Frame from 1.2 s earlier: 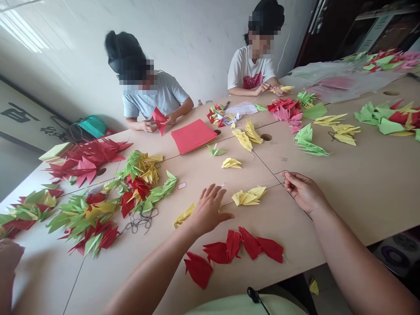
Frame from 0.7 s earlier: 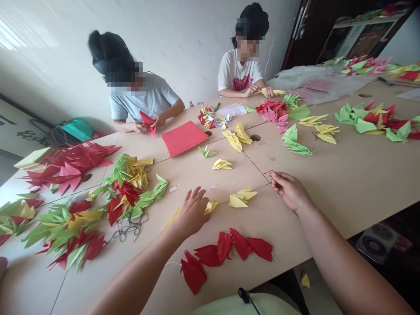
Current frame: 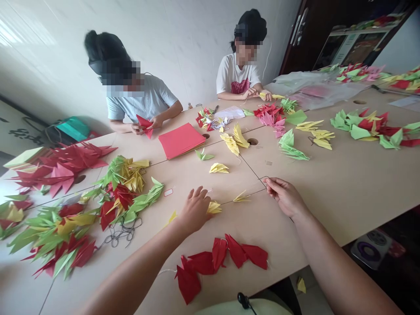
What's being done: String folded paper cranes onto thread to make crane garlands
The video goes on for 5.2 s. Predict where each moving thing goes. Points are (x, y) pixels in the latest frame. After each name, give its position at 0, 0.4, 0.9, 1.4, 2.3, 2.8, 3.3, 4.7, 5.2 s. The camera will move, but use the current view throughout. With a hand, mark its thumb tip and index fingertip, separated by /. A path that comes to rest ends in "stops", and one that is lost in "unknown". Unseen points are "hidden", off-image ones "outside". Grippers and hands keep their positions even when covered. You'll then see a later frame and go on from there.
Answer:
yellow paper crane garland: (213, 208) (203, 209) (205, 209) (176, 222) (238, 166) (276, 132) (262, 131) (258, 132) (258, 132)
red paper crane garland: (219, 255) (219, 255) (219, 255) (219, 255) (219, 255) (219, 255) (219, 255) (210, 247) (191, 194)
left hand: (214, 215)/(212, 204) (244, 205)/(238, 197) (245, 209)/(245, 194) (210, 216)/(219, 210) (187, 202)/(191, 200) (186, 199)/(190, 200) (186, 199)/(191, 200) (204, 271)/(209, 245) (193, 196)/(190, 184)
right hand: (266, 179)/(262, 182) (265, 179)/(262, 182) (265, 180)/(263, 183) (253, 206)/(256, 204) unknown

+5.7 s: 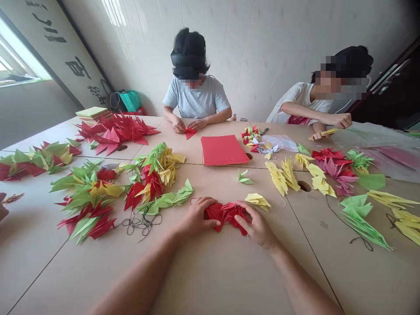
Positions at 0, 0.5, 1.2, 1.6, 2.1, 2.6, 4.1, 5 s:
red paper crane garland: (226, 215) (225, 211) (227, 208) (225, 209) (223, 207) (230, 210) (235, 214) (234, 211)
left hand: (220, 223)/(219, 203) (213, 204)/(214, 207) (214, 192)/(216, 193) (213, 189)/(215, 189) (217, 193)/(219, 192) (225, 205)/(225, 193) (230, 223)/(230, 213) (231, 215)/(230, 216)
right hand: (236, 214)/(233, 203) (235, 215)/(231, 204) (236, 219)/(230, 213) (235, 217)/(230, 216) (228, 214)/(232, 201) (234, 211)/(237, 198) (253, 226)/(257, 210) (247, 224)/(239, 210)

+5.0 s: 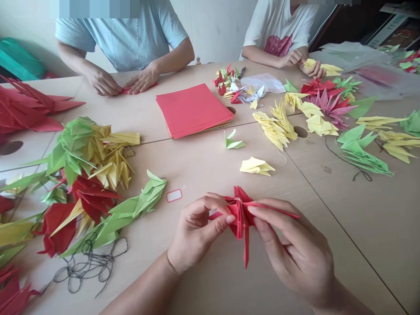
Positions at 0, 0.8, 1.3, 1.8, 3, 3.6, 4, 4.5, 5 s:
red paper crane garland: (241, 215) (240, 215) (238, 215) (237, 213) (235, 213) (229, 203) (232, 215) (233, 218) (235, 226)
left hand: (234, 215)/(233, 220) (239, 224)/(232, 220) (239, 224)/(227, 219) (239, 215)/(222, 216) (233, 224)/(227, 211) (223, 206)/(211, 199) (235, 233)/(230, 218) (232, 239)/(226, 216) (228, 250)/(230, 226)
right hand: (261, 221)/(249, 210) (248, 219)/(243, 208) (240, 224)/(238, 208) (243, 218)/(237, 227) (247, 213)/(242, 223) (252, 209)/(246, 210) (247, 213)/(232, 211) (243, 220)/(230, 225) (241, 221)/(239, 232)

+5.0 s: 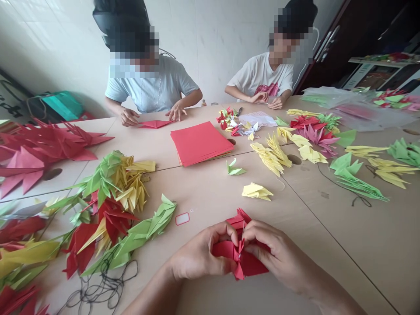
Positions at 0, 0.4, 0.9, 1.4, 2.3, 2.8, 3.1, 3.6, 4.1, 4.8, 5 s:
red paper crane garland: (240, 248) (240, 245) (239, 242) (240, 239) (239, 238) (238, 236) (238, 235) (238, 234) (239, 235) stops
left hand: (234, 273)/(235, 247) (243, 251)/(231, 245) (244, 249)/(230, 243) (239, 233)/(230, 231) (233, 224)/(233, 230) (242, 237)/(235, 228) (236, 239)/(234, 226) (240, 240)/(233, 226) (238, 233)/(231, 232) (243, 243)/(233, 241) (248, 253)/(234, 248)
right hand: (244, 242)/(243, 253) (245, 240)/(243, 254) (240, 236)/(245, 241) (238, 243)/(244, 244) (248, 235)/(247, 241) (248, 234)/(245, 243) (250, 236)/(247, 244) (250, 233)/(247, 240) (245, 233)/(242, 227) (241, 235)/(246, 241) (239, 239)/(247, 246)

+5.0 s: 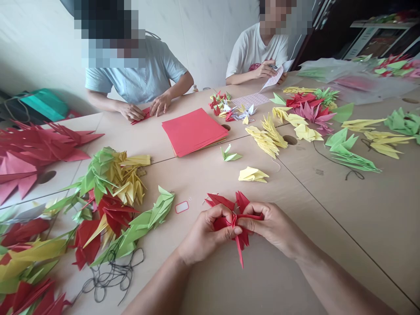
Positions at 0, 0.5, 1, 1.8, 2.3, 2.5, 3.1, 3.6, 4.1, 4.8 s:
red paper crane garland: (236, 220) (234, 223) (235, 231) (236, 218) (233, 216) (234, 216) (234, 217) (224, 208) (220, 206) (226, 223)
left hand: (243, 232)/(231, 229) (241, 231)/(225, 226) (247, 246)/(229, 234) (236, 227)/(227, 216) (236, 226)/(229, 208) (235, 225)/(228, 209) (230, 214)/(228, 212) (210, 196)/(217, 202) (195, 190)/(202, 189) (220, 208)/(217, 220)
right hand: (235, 221)/(243, 226) (239, 220)/(236, 223) (240, 225)/(236, 234) (242, 223)/(246, 217) (245, 215)/(246, 224) (245, 217)/(246, 218) (241, 218)/(240, 220) (234, 221)/(231, 206) (242, 217)/(240, 223) (222, 185)/(220, 190)

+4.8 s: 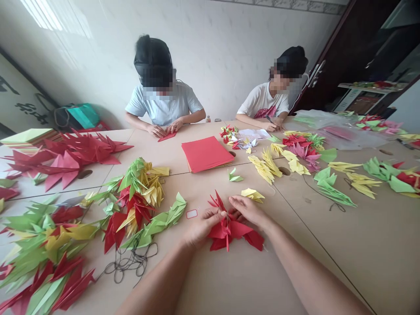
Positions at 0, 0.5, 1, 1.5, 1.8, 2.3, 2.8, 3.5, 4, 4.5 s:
left hand: (228, 211)/(224, 222) (227, 213)/(221, 220) (216, 198)/(215, 199) (221, 204)/(218, 195) (219, 203)/(214, 199) (217, 200)/(215, 200) (219, 201)/(216, 199) (221, 202)/(219, 206) (224, 204)/(217, 210) (223, 203)/(218, 205)
right hand: (229, 197)/(226, 203) (220, 200)/(222, 202) (224, 197)/(224, 197) (225, 202)/(221, 199) (224, 207)/(217, 198) (225, 200)/(220, 198) (224, 197)/(222, 198) (225, 204)/(228, 208) (224, 204)/(227, 211) (223, 206)/(227, 212)

